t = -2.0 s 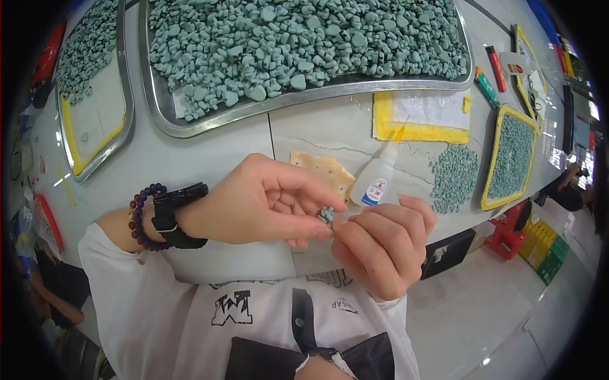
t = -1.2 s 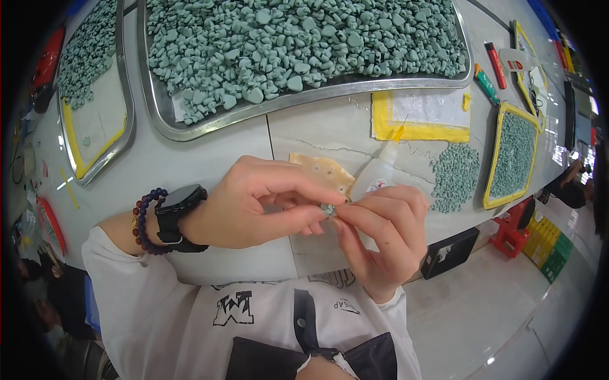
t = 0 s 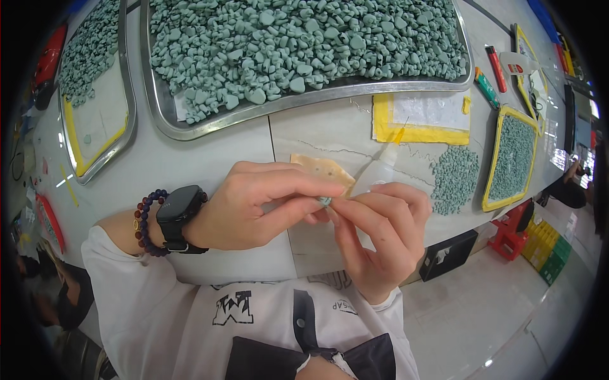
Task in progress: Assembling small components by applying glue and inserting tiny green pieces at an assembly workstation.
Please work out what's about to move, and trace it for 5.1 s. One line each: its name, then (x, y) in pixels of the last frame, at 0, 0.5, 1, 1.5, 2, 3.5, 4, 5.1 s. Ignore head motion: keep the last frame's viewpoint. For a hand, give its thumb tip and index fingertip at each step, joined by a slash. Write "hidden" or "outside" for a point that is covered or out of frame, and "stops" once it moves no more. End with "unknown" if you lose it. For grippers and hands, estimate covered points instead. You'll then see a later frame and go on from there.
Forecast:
glue bottle with yellow nozzle: (377, 178) (377, 178) (373, 186) (409, 293) (391, 260) (388, 218) (386, 168) (386, 168)
small green figurine: hidden hidden hidden (335, 187) (333, 186) (323, 182) hidden (328, 182)
left hand: (307, 201)/(337, 191) (294, 202)/(335, 195) (166, 69)/(181, 36) (320, 198)/(343, 175) (318, 198)/(337, 174) (309, 194)/(326, 172) unknown
right hand: (335, 224)/(342, 199) (357, 223)/(372, 209) (349, 202)/(390, 160) (366, 345)/(409, 268) (390, 299)/(362, 225) (371, 201)/(383, 178) (441, 185)/(449, 178) (425, 199)/(437, 198)

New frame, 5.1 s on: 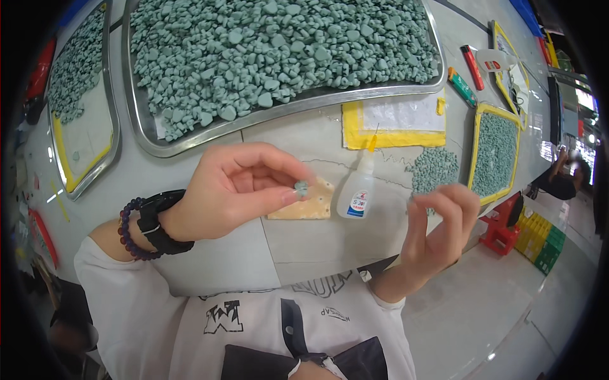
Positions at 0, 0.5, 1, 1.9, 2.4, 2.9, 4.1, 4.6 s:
glue bottle with yellow nozzle: (358, 191) (358, 191) (358, 191) (358, 191) (358, 191) (358, 191) (358, 191) (398, 269)
small green figurine: (301, 189) (308, 200) (307, 209) (305, 201) (304, 198) hidden hidden hidden
small green figurine: hidden hidden hidden hidden hidden hidden (265, 219) (297, 190)
tiny green piece: (410, 199) (315, 200) hidden hidden hidden hidden hidden hidden
left hand: (286, 199)/(302, 175) (289, 209)/(308, 192) (284, 207)/(307, 200) (285, 208)/(305, 193) (281, 204)/(302, 192) (285, 205)/(299, 199) (252, 226)/(280, 211) (286, 202)/(305, 183)
right hand: (401, 201)/(412, 199) (315, 208)/(324, 196) (308, 210)/(326, 205) (314, 214)/(321, 195) (314, 210)/(318, 192) (317, 209)/(317, 198) (350, 217)/(380, 174) (355, 330)/(402, 241)

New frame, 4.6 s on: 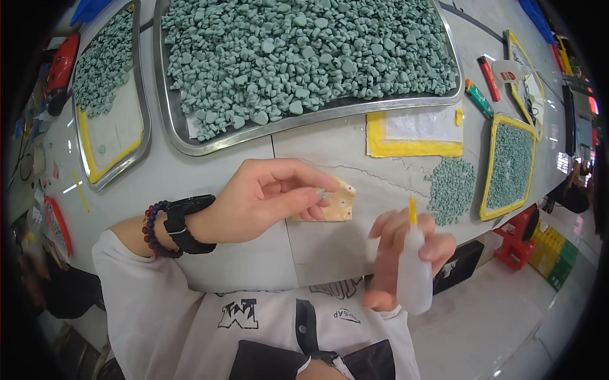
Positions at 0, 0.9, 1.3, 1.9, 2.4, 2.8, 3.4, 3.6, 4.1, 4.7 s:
glue bottle with yellow nozzle: (414, 271) (374, 268) (375, 266) (376, 266) (376, 269) (378, 269) (390, 247) (390, 279) (389, 223) (383, 189)
small green figurine: (322, 194) (322, 200) (324, 204) (325, 206) (324, 207) (323, 206) (314, 204) (322, 206) (317, 225) (315, 227)
left hand: (312, 204)/(330, 187) (311, 215)/(332, 188) (313, 220)/(330, 191) (314, 221)/(328, 192) (311, 220)/(328, 194) (312, 218)/(328, 193) (300, 215)/(317, 193) (308, 215)/(325, 193) (306, 234)/(323, 213) (307, 231)/(323, 218)
right hand: (370, 328)/(418, 244) (371, 316)/(350, 239) (376, 305)/(349, 236) (373, 298)/(350, 233) (372, 297)/(351, 237) (373, 291)/(353, 237) (356, 251)/(385, 209) (368, 313)/(375, 251) (383, 210)/(394, 191) (435, 192)/(442, 183)

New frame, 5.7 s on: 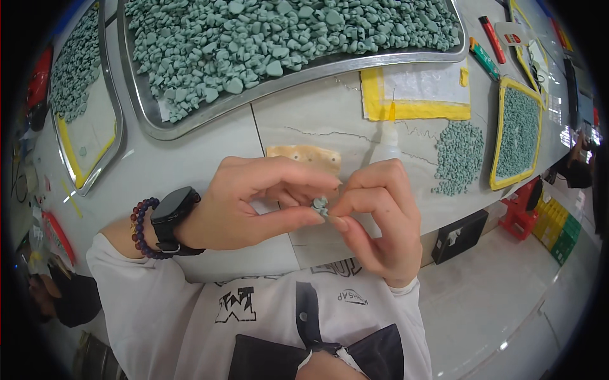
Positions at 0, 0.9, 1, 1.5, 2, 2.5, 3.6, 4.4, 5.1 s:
small green figurine: (320, 204) (316, 216) (316, 216) (317, 213) (319, 215) (319, 215) (320, 207) (315, 201) (321, 186)
left hand: (309, 218)/(325, 187) (301, 228)/(309, 206) (299, 230)/(307, 207) (303, 232)/(313, 204) (301, 232)/(315, 205) (301, 236)/(316, 208) (300, 214)/(321, 195) (295, 205)/(318, 193) (306, 200)/(326, 178)
right hand: (339, 218)/(342, 210) (335, 223)/(336, 213) (332, 223)/(333, 214) (330, 225)/(335, 210) (336, 219)/(341, 216) (337, 234)/(337, 210) (338, 214)/(338, 205) (330, 215)/(333, 194) (334, 203)/(341, 186)

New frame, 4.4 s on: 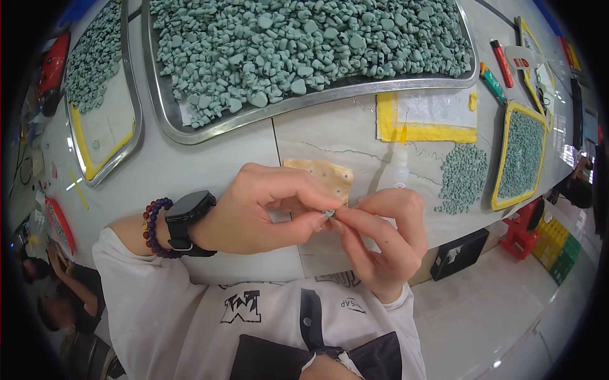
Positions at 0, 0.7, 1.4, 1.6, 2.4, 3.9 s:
glue bottle with yellow nozzle: (396, 176) (396, 176) (396, 176) (396, 176) (437, 258) (419, 283)
orange floral cloth: (323, 178) (323, 178) (323, 178) (323, 178) (323, 178) (228, 220)
small green figurine: (328, 214) (335, 200) (333, 208) (327, 214) hidden hidden
small green figurine: hidden hidden hidden hidden (218, 127) (311, 244)
left hand: (309, 217)/(332, 207) (321, 213)/(341, 194) (319, 218)/(340, 203) (310, 225)/(331, 208) (200, 138)/(219, 109) (304, 248)/(322, 240)
right hand: (340, 228)/(346, 209) (345, 217)/(354, 201) (341, 221)/(348, 208) (340, 223)/(348, 215) (379, 284)/(451, 226) (402, 330)/(407, 245)

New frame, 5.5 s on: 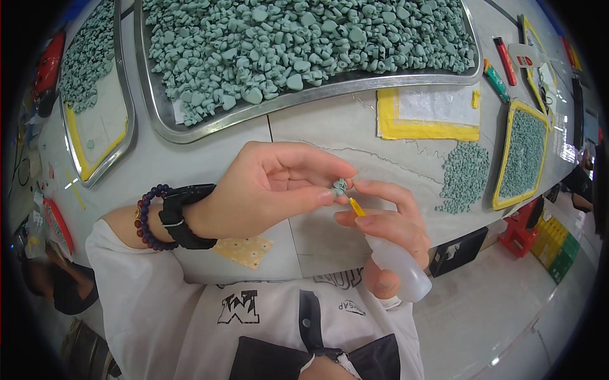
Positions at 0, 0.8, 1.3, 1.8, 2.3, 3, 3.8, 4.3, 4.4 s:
glue bottle with yellow nozzle: (398, 265) (397, 264) (402, 263) (384, 187) stops
small green figurine: hidden (340, 186) (339, 186) (327, 186) (305, 170) (311, 173) (316, 178) (330, 182) (332, 182)
tiny green piece: hidden hidden hidden hidden hidden hidden (467, 207) (422, 236) (365, 208)
right hand: (378, 283)/(356, 218) (380, 289)/(358, 215) (392, 283)/(364, 215) (397, 187)/(403, 163) outside (468, 224)/(473, 221) (468, 216)/(472, 213) (426, 235)/(440, 228) (384, 224)/(392, 214)

